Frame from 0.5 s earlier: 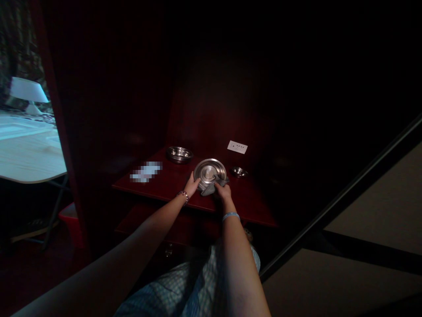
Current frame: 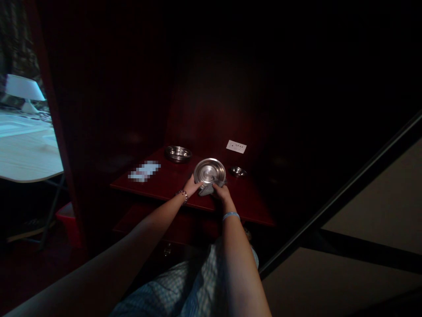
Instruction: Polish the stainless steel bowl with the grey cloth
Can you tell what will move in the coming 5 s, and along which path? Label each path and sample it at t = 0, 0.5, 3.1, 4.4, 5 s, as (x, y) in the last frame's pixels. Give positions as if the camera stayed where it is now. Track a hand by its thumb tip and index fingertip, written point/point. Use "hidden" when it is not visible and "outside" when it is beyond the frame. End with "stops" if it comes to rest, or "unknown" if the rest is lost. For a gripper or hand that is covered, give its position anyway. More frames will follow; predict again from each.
grey cloth: (210, 188) (211, 187) (213, 186) (214, 186) (225, 178)
right hand: (212, 183)/(212, 185) (214, 182)/(215, 184) (216, 183)/(218, 185) (218, 182)/(219, 182) (222, 182)/(225, 181)

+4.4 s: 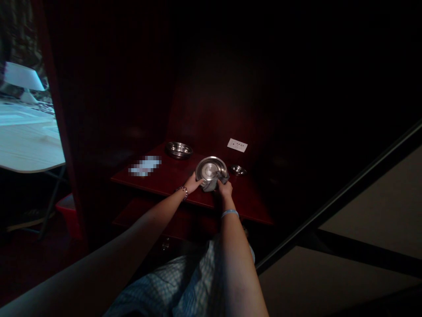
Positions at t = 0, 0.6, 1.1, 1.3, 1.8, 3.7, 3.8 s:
grey cloth: (214, 183) (225, 176) (226, 176) (226, 173) (226, 172) (216, 164) (215, 164)
right hand: (218, 180)/(219, 180) (223, 180)/(226, 179) (225, 179)/(226, 176) (224, 179)/(227, 173) (223, 177)/(228, 170) (205, 176)/(203, 162) (203, 176)/(201, 163)

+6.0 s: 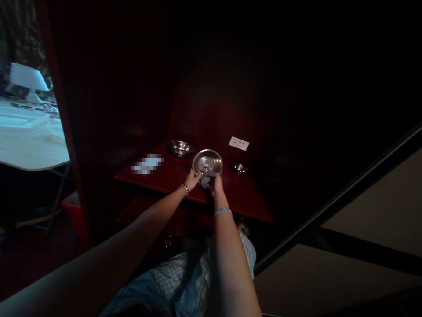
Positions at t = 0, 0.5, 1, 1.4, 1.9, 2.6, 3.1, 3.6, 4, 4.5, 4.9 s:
stainless steel bowl: (208, 165) (208, 164) (210, 164) (209, 163) (216, 175) (212, 168) (216, 172) (215, 173) (214, 169) (215, 172) (215, 174)
grey cloth: (207, 180) (206, 179) (206, 178) (205, 177) (208, 179) (213, 182) (215, 183) (217, 184) (215, 182) (217, 183) (228, 176)
left hand: (203, 173)/(199, 167) (203, 173)/(200, 166) (202, 173)/(201, 166) (202, 173)/(201, 166) (205, 178)/(206, 170) (207, 180)/(209, 182) (206, 180)/(208, 183) (211, 182)/(212, 178) (210, 180)/(210, 178) (206, 180)/(210, 181) (206, 180)/(209, 182)

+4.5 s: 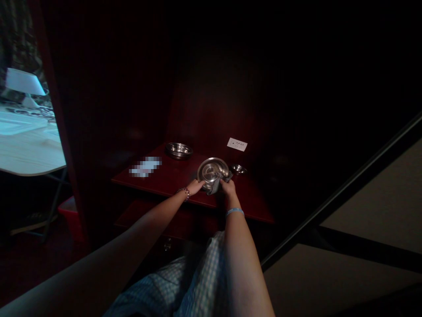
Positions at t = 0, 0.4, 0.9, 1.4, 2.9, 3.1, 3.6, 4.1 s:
grey cloth: (216, 184) (227, 177) (228, 174) (226, 170) (212, 165) (212, 165) (216, 168) (222, 169)
right hand: (220, 179)/(220, 177) (224, 179)/(227, 176) (225, 179)/(227, 174) (224, 178)/(228, 168) (200, 175)/(197, 169) (200, 175)/(197, 171) (205, 173)/(202, 165) (219, 171)/(218, 162)

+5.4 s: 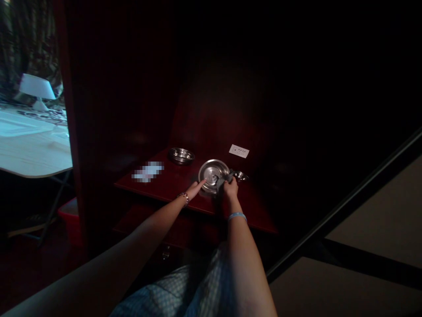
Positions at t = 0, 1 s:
grey cloth: (226, 180) (207, 189)
right hand: (225, 180)/(225, 174) (213, 185)/(211, 184)

